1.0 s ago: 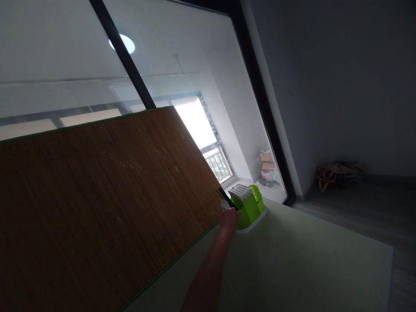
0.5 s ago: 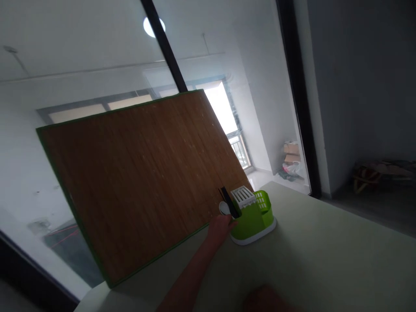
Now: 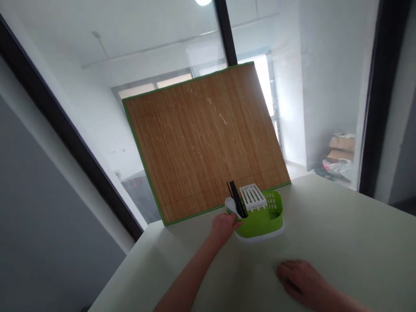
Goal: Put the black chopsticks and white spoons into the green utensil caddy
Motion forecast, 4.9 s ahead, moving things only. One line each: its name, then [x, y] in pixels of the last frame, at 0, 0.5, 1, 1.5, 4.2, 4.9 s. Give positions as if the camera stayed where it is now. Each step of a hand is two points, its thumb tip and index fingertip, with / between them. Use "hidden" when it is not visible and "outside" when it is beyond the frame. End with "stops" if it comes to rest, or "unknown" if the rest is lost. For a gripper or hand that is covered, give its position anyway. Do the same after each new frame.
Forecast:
bunch of white spoons: [232, 207] [232, 207] [232, 208] [236, 208] outside outside
left hand: [241, 223]/[234, 223] [230, 212]/[226, 209] [234, 202]/[230, 203] [237, 203]/[236, 201] outside/[113, 308] [225, 197]/[221, 194]
right hand: [284, 279]/[284, 284] [282, 279]/[278, 280] [267, 283]/[263, 286] stops

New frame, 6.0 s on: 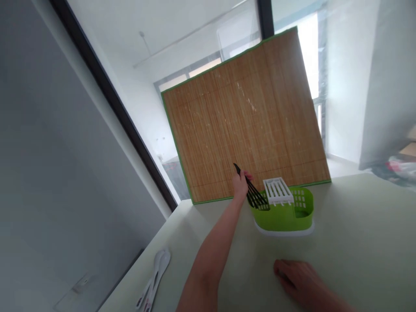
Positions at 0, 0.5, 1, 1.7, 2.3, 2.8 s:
bunch of black chopsticks: [252, 190] [165, 231] [142, 266] [143, 284] [138, 296] [138, 296]
left hand: [241, 169]/[247, 173] [173, 200]/[176, 206] [152, 247]/[153, 257] [157, 254]/[159, 257] [187, 220]/[189, 218] [274, 218]/[267, 210]

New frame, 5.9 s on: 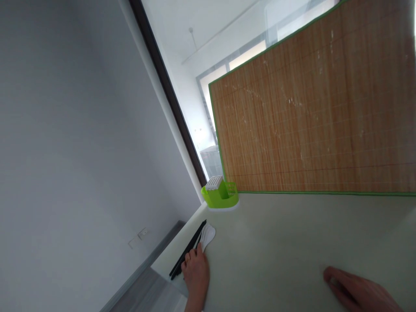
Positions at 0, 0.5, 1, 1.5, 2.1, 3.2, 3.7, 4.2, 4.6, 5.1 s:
bunch of white spoons: [204, 242] [205, 240] [358, 256] hidden hidden [414, 299] stops
bunch of black chopsticks: [187, 252] [187, 252] [187, 252] [187, 252] [187, 252] [193, 246] [220, 244] [321, 269] [330, 277] [335, 288]
left hand: [200, 256]/[200, 245] [201, 255]/[203, 246] [340, 278]/[342, 261] unknown
right hand: [332, 284]/[327, 282] [332, 284]/[327, 283] [370, 251]/[367, 240] [362, 260]/[361, 264] [359, 267]/[355, 266] [346, 276]/[340, 269] [342, 275]/[333, 265] [337, 281]/[319, 261] [336, 285]/[321, 278] [340, 279]/[320, 263]

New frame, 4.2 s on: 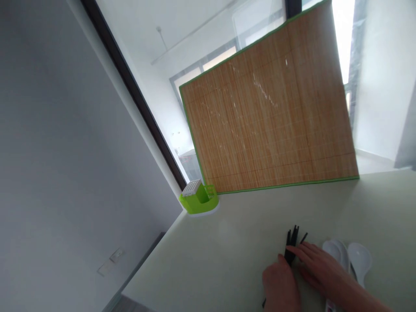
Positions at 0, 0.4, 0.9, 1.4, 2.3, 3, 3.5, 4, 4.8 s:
green utensil caddy: [200, 200] [200, 200] [200, 200] [202, 201] [224, 203] [293, 203] [300, 202] [294, 201] [294, 201]
bunch of black chopsticks: [289, 256] [296, 261] [299, 271] [298, 267] [298, 267] [298, 267] [298, 267] [297, 258] [294, 258]
left hand: [280, 271]/[282, 261] [303, 290]/[293, 266] [296, 281]/[279, 251] [198, 190]/[189, 182] [222, 184]/[213, 181] [302, 188]/[284, 175] [310, 193]/[291, 178] [308, 269]/[295, 264] [297, 271]/[293, 268]
right hand: [302, 263]/[287, 249] [301, 267]/[290, 263] [304, 261]/[288, 250] [306, 255]/[297, 248] [305, 254]/[296, 250] [305, 254]/[295, 252] [304, 254]/[294, 253] [307, 250]/[299, 249] [307, 254]/[297, 253]

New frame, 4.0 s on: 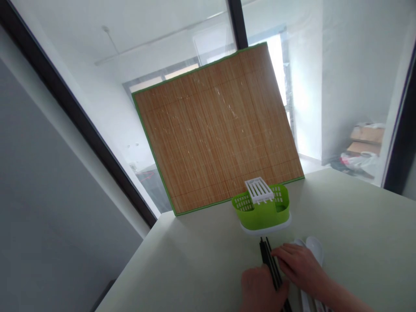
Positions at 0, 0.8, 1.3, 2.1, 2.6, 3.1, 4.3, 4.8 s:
bunch of black chopsticks: [272, 271] [270, 272] [274, 271] [277, 294] stops
pair of black chopsticks: hidden hidden hidden [248, 256] [254, 249] [260, 255] [216, 192] [245, 193]
left hand: [284, 280]/[272, 278] [275, 286]/[271, 283] [266, 279]/[271, 283] [248, 249]/[248, 251] [255, 252]/[257, 248] [263, 267]/[265, 264] [218, 193]/[217, 188] [243, 189]/[242, 189]
right hand: [280, 259]/[273, 260] [280, 264]/[272, 265] [279, 267]/[273, 269] [274, 274]/[265, 263] [262, 272]/[260, 270] [262, 278]/[260, 281] [271, 266]/[265, 268] [273, 265]/[270, 270]

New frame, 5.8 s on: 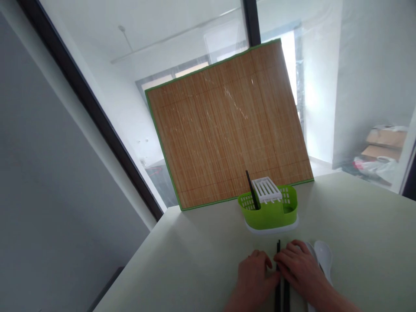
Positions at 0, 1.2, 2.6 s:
bunch of black chopsticks: [281, 285] [266, 281] [267, 289]
left hand: [277, 275]/[270, 268] [262, 275]/[262, 277] [271, 256]/[274, 254]
right hand: [280, 261]/[277, 266] [281, 257]/[278, 260] [278, 278]/[276, 281]

